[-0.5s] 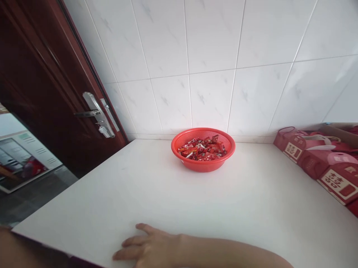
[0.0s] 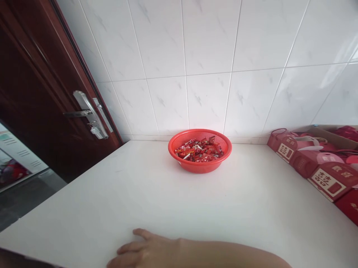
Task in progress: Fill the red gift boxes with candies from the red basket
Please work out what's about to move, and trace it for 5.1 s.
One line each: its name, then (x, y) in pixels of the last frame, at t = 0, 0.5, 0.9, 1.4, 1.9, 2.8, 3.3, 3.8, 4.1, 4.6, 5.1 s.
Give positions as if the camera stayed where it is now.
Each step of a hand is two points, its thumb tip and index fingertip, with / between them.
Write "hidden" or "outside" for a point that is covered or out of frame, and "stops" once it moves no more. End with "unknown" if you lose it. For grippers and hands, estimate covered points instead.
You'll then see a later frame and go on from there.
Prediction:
small red gift box with gold emblem: hidden (110, 177) (188, 187) (198, 189) (191, 192) (198, 201) (192, 200) (187, 191) stops
right hand: outside (140, 252)/(136, 230) (197, 209)/(197, 176) (209, 186)/(212, 169) (210, 186)/(204, 181) (205, 204)/(207, 185) (204, 200)/(201, 181) (210, 184)/(207, 168) (222, 174)/(216, 173) (210, 183)/(208, 185) (209, 184)/(208, 187)

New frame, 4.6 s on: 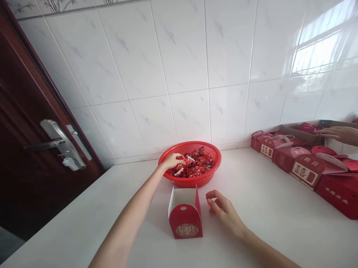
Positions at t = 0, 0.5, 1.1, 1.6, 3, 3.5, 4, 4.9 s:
large red candy packet with gold character: hidden (187, 164) (219, 174) (222, 178) (220, 189) stops
left hand: (186, 161)/(184, 160) (180, 147)/(181, 151) (217, 186)/(225, 177) (213, 175)/(216, 169) (199, 174)/(193, 170) (182, 154)/(180, 153) (179, 151)/(179, 149) (189, 170)/(199, 164)
right hand: (207, 197)/(206, 200) (207, 199)/(206, 203) (228, 176)/(215, 180) (223, 180)/(217, 182) (219, 185)/(220, 188) stops

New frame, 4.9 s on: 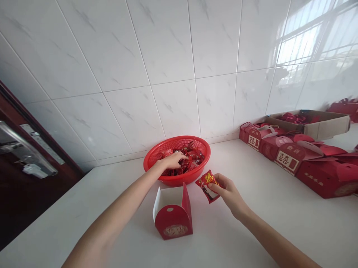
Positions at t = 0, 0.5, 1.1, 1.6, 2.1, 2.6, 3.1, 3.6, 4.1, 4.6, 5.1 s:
large red candy packet with gold character: (209, 186) (209, 186) (210, 183) (213, 177) stops
red candy packet with white dots: hidden (185, 158) (193, 160) (203, 173) (206, 177) (206, 179) (206, 178) (207, 179) (206, 180) (204, 182) (204, 183)
left hand: (179, 167)/(189, 160) (187, 159)/(181, 160) (198, 166)/(199, 163) (202, 182)/(213, 178) (202, 181)/(216, 175) (209, 167)/(211, 160) (181, 166)/(189, 161) (187, 158)/(184, 161) (190, 151)/(192, 148) (185, 149)/(185, 150) (180, 166)/(185, 165)
right hand: (207, 182)/(210, 185) (208, 182)/(210, 184) (211, 177)/(211, 180) (214, 176)/(209, 172) (211, 183)/(208, 171) (210, 181)/(209, 172) (210, 182)/(211, 173) stops

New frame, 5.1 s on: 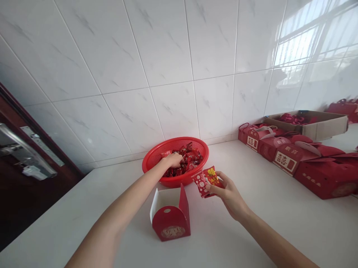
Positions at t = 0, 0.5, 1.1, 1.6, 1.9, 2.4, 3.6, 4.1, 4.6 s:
large red candy packet with gold character: (211, 180) (211, 181) (210, 182) (210, 184) (209, 184) (208, 185) stops
red candy packet with white dots: (201, 184) (201, 185) (201, 186) (201, 188) (201, 188) (200, 189) (198, 191) stops
narrow red and silver wrapped candy: hidden (183, 159) (175, 164) (177, 174) (175, 185) (175, 191) (160, 195) (153, 191) (161, 193)
left hand: (179, 167)/(184, 166) (185, 161)/(184, 161) (184, 168)/(187, 156) (187, 176)/(189, 166) (187, 189)/(188, 179) (188, 203)/(189, 183) (170, 197)/(173, 184) (168, 187)/(170, 189) (169, 194)/(177, 184)
right hand: (206, 184)/(208, 176) (206, 184)/(207, 176) (206, 186)/(207, 178) (205, 188)/(206, 179) (204, 188)/(206, 180) (204, 190)/(205, 180) stops

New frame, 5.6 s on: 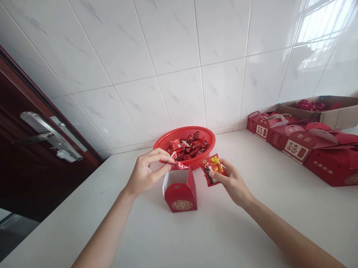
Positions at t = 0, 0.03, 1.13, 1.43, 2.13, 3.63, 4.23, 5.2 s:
small red gift box with gold emblem: (180, 191) (180, 191) (180, 191) (180, 191) (178, 193) (192, 189) (194, 191) (206, 180)
large red candy packet with gold character: (213, 170) (212, 170) (206, 170) (181, 154) (180, 171) hidden hidden hidden
left hand: (173, 164)/(176, 165) (171, 165)/(174, 167) (201, 169)/(200, 160) (180, 155)/(179, 157) (176, 171)/(177, 174) (195, 183)/(194, 160) (185, 180)/(189, 174) (206, 175)/(205, 166)
right hand: (210, 171)/(211, 165) (210, 171)/(211, 165) (209, 177)/(203, 159) (206, 182)/(199, 164) (197, 200)/(188, 181) (197, 198)/(192, 184) (200, 187)/(199, 174) (204, 184)/(203, 164)

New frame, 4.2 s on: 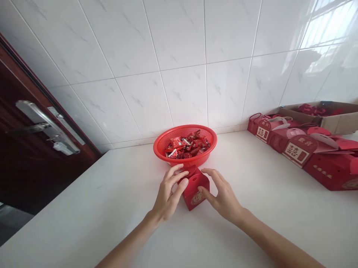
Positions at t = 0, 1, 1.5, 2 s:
small red gift box with gold emblem: (195, 189) (207, 179) (254, 167) outside
left hand: (186, 178)/(190, 173) (207, 174)/(206, 165) (180, 192)/(181, 190) (184, 196)/(185, 194)
right hand: (201, 186)/(200, 173) (205, 183)/(204, 163) (253, 171)/(258, 154) outside

